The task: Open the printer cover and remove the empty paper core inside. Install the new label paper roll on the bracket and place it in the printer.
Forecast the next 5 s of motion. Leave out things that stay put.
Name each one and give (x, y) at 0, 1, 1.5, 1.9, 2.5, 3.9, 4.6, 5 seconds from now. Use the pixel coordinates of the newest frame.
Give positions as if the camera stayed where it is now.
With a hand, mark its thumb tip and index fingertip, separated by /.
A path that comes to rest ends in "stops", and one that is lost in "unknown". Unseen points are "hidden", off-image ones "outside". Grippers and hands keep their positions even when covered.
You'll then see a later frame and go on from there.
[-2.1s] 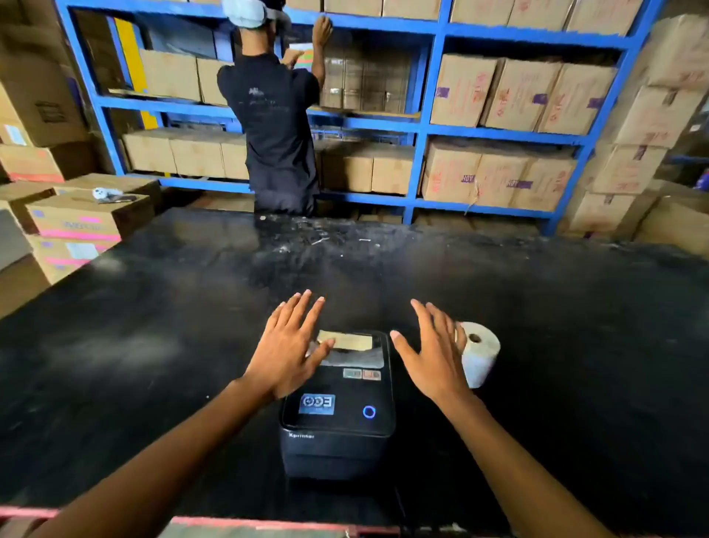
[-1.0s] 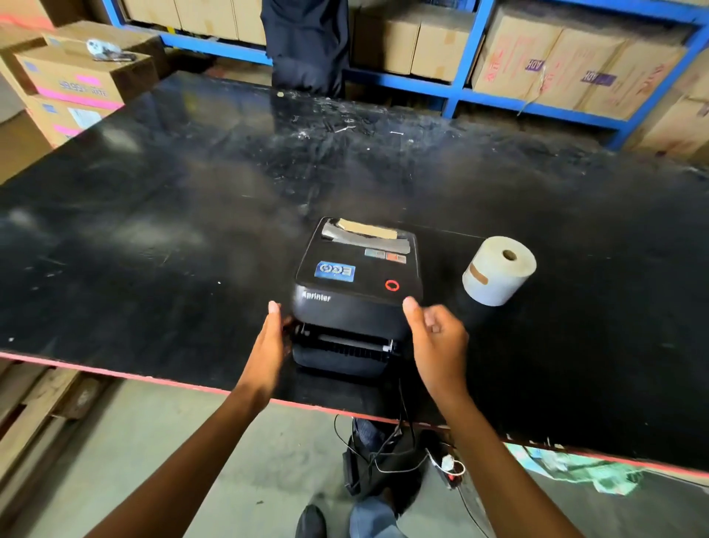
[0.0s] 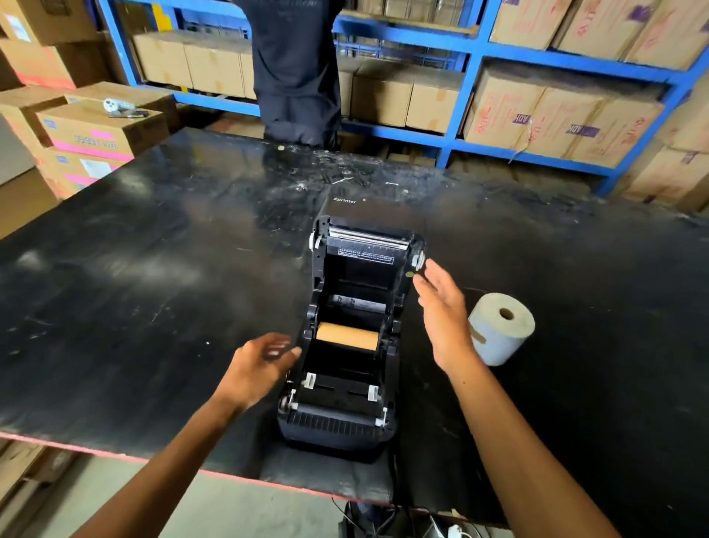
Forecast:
white label paper roll: (500, 328) (500, 328) (500, 328) (500, 328) (500, 328) (521, 341) (540, 344) (501, 358)
empty brown cardboard core: (348, 336) (508, 380) (544, 419) (512, 406) (504, 402) (516, 402) stops
black roll spindle: hidden (546, 387) (575, 426) (540, 410) (510, 425) stops
flat black spindle end plate: hidden (476, 357) (488, 382) (496, 380) stops
strip of brown tape: (476, 334) (476, 334) (476, 334) (476, 334) (476, 334) (525, 333) (564, 355) (599, 396)
left hand: (297, 353)/(293, 343) (480, 375)/(477, 354) (477, 392)/(483, 371) (500, 411)/(492, 395) (490, 409)/(479, 391) (516, 314)/(517, 330) (560, 334)/(533, 338) (505, 339)/(501, 351)
right hand: (413, 280)/(422, 261) (533, 389)/(538, 379) (575, 420)/(573, 409) (544, 402)/(539, 391) (529, 416)/(530, 414) (566, 337)/(542, 347) (562, 344)/(563, 342) (593, 379)/(600, 381)

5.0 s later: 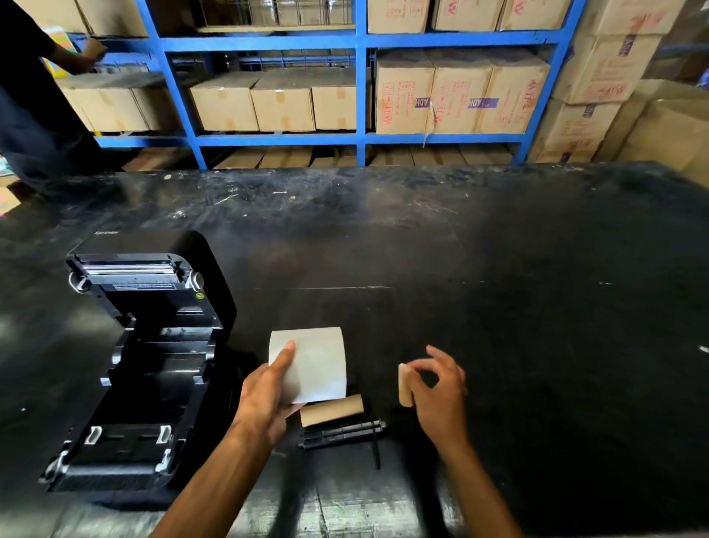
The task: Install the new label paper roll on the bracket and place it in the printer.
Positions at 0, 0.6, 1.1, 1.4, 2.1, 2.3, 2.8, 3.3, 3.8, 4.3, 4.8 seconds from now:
white label paper roll: (309, 364) (303, 384) (290, 365) (300, 350) (313, 343) (314, 345) (334, 318) (375, 311) (372, 320) (355, 337) (315, 346)
black roll spindle: (345, 434) (345, 434) (366, 424) (398, 332) (363, 338) (361, 337) (347, 317) (335, 298) (330, 307) (306, 330) hidden
flat black spindle end plate: (335, 384) (335, 384) (335, 384) hidden hidden hidden hidden (322, 373) (307, 333) (301, 322) (262, 344)
strip of brown tape: (404, 385) (412, 404) (418, 418) (422, 426) stops
left hand: (298, 345)/(302, 358) (285, 362)/(288, 372) (265, 348)/(267, 354) (270, 333)/(278, 339) (289, 321)/(297, 331) (291, 321)/(298, 331) (316, 291)/(313, 302) (328, 382)/(323, 364) (310, 350)/(309, 345) (301, 346)/(297, 314) (251, 351)/(270, 331)
right hand: (405, 367)/(406, 368) (400, 408)/(405, 408) (386, 396)/(392, 389) (430, 338)/(434, 337) (362, 340)/(359, 324) (361, 332)/(365, 305) (341, 301)/(357, 280) (391, 291)/(385, 291) (388, 299)/(380, 300) (370, 317)/(359, 315) (325, 327)/(327, 312)

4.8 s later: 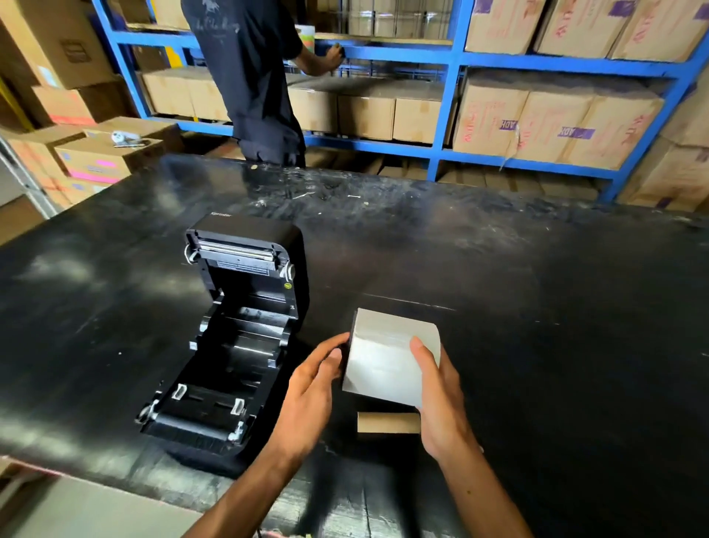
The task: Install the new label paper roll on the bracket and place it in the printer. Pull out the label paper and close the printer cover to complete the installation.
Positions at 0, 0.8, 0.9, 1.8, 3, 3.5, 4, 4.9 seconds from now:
white label paper roll: (392, 357) (211, 326) (206, 327) (227, 348) stops
left hand: (337, 350)/(355, 334) (186, 317)/(191, 326) (183, 323)/(186, 329) (205, 348)/(204, 341) (191, 363)/(186, 365) (199, 348)/(183, 360) (191, 364)/(178, 375) (191, 373)/(173, 388)
right hand: (410, 342)/(412, 327) (212, 319)/(253, 286) (206, 323)/(247, 287) (227, 356)/(267, 324) (241, 377)/(243, 387) (247, 361)/(242, 383) (235, 374)/(237, 387) (234, 391)/(229, 398)

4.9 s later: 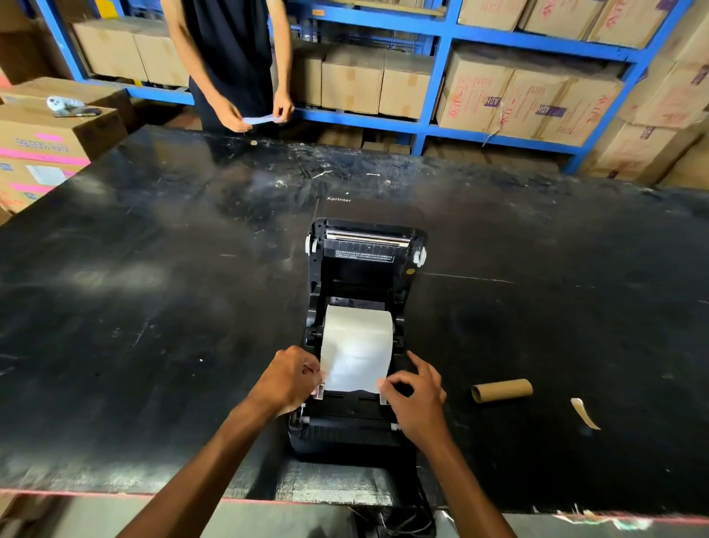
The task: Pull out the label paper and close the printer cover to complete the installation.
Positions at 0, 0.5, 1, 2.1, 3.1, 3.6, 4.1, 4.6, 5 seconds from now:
white label paper roll: (358, 343) (358, 341) (357, 342) (356, 342) (355, 350) (355, 355) (358, 375) (360, 414) (352, 390)
left hand: (323, 370)/(319, 388) (322, 375)/(317, 390) (320, 378)/(312, 393) (323, 376)/(311, 394) (317, 377)/(317, 387) (321, 436)/(327, 428) (318, 473)/(322, 473) (312, 522)/(319, 512) (279, 410)/(302, 435)
right hand: (376, 382)/(378, 390) (377, 378)/(377, 387) (378, 382)/(376, 383) (379, 373)/(381, 388) (360, 436)/(362, 414) (368, 430)/(363, 433) (370, 476)/(364, 471) (374, 516)/(366, 503) (385, 402)/(381, 405)

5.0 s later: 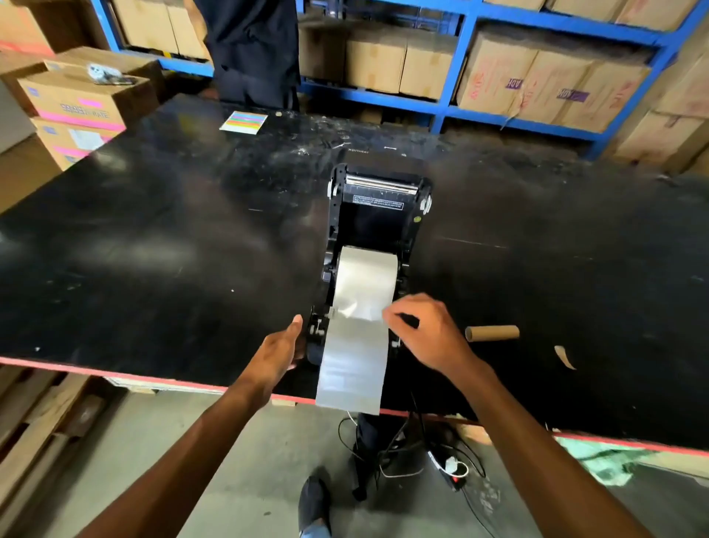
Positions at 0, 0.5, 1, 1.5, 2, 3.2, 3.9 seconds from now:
black label printer cover: (379, 197) (373, 198) (368, 251) (365, 288) stops
left hand: (301, 318)/(319, 341) (299, 304)/(309, 333) (289, 289)/(307, 321) (322, 302)/(307, 311) (317, 313)/(315, 324) (314, 313)/(319, 336) (313, 314)/(319, 333)
right hand: (388, 315)/(385, 319) (400, 169)/(399, 173) (395, 274)/(413, 242) (393, 322)/(421, 291) (400, 331)/(397, 317) (402, 331)/(401, 316) (395, 329)/(401, 317)

